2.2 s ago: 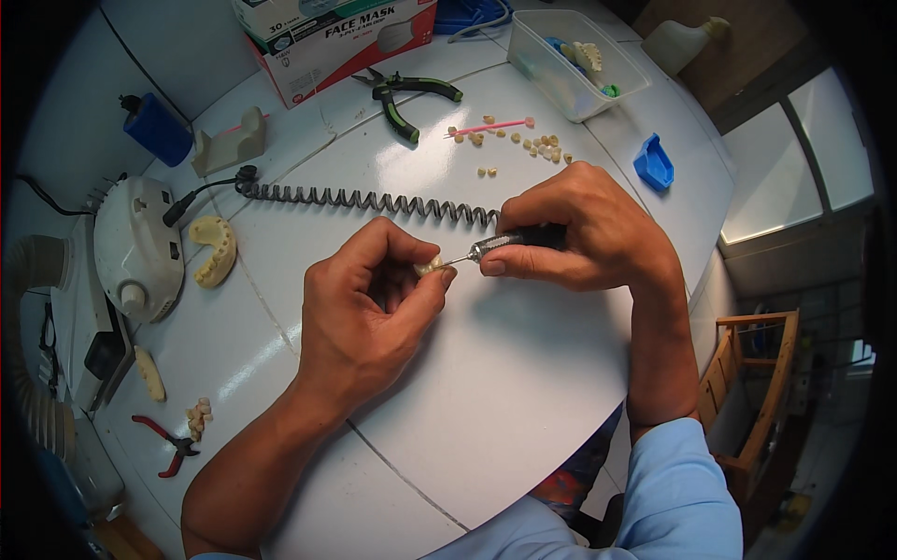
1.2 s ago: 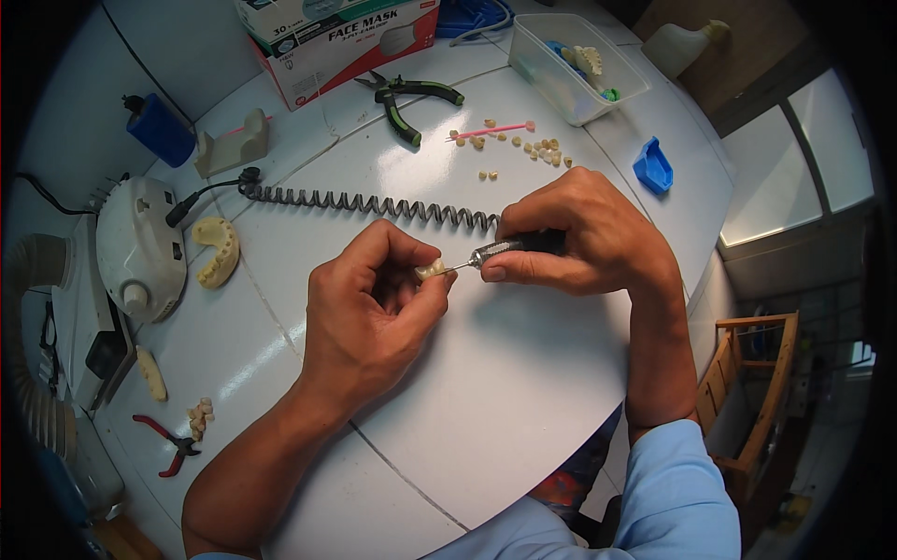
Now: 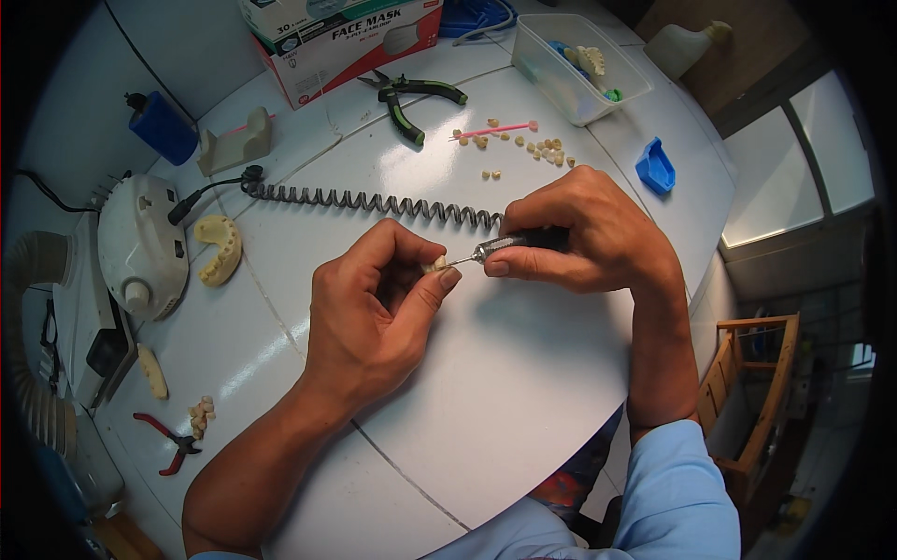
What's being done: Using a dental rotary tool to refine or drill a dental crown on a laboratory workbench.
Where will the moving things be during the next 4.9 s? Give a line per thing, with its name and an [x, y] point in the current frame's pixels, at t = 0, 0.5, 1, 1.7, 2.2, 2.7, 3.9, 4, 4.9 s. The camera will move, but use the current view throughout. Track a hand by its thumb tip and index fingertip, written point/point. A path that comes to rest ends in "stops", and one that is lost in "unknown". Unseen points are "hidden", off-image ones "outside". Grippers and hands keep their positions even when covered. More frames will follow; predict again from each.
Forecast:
small ivory dental crown: [436, 265] [439, 265] [433, 268] [431, 273] stops
left hand: [445, 275]/[429, 265] [444, 276]/[430, 266] [445, 277]/[430, 267] [434, 283]/[420, 277] stops

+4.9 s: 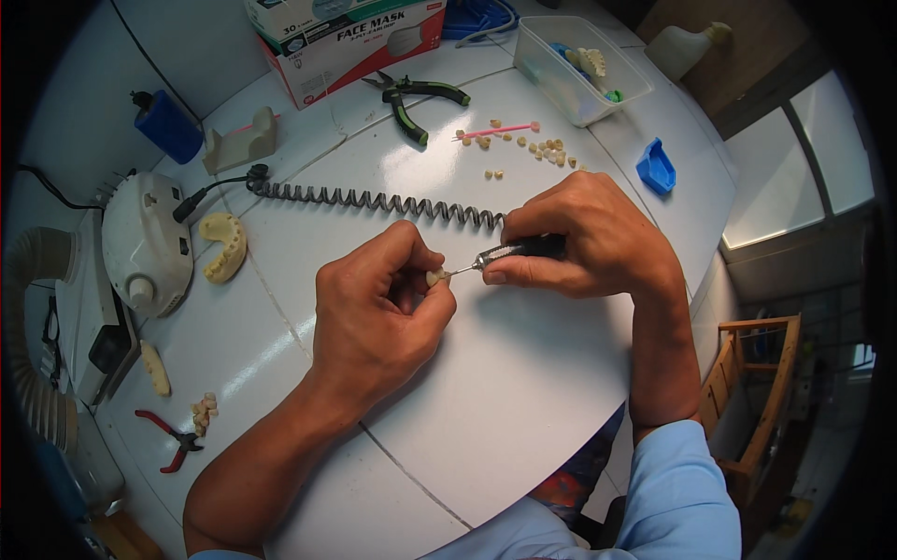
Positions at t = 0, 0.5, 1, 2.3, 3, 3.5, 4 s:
black and silver dental rotary handpiece: [523, 248] [525, 234] [525, 235] [528, 230] [525, 235] stops
small ivory dental crown: [436, 277] [432, 266] [434, 256] [441, 259] stops
left hand: [439, 282]/[426, 279] [447, 273]/[430, 264] [442, 265]/[440, 255] [448, 275]/[449, 251] [450, 268]/[448, 250] [451, 263]/[437, 256] [453, 266]/[433, 259]
right hand: [491, 277]/[541, 254] [492, 266]/[540, 250] [492, 262]/[547, 249] [492, 259]/[541, 247] [491, 264]/[547, 250] stops

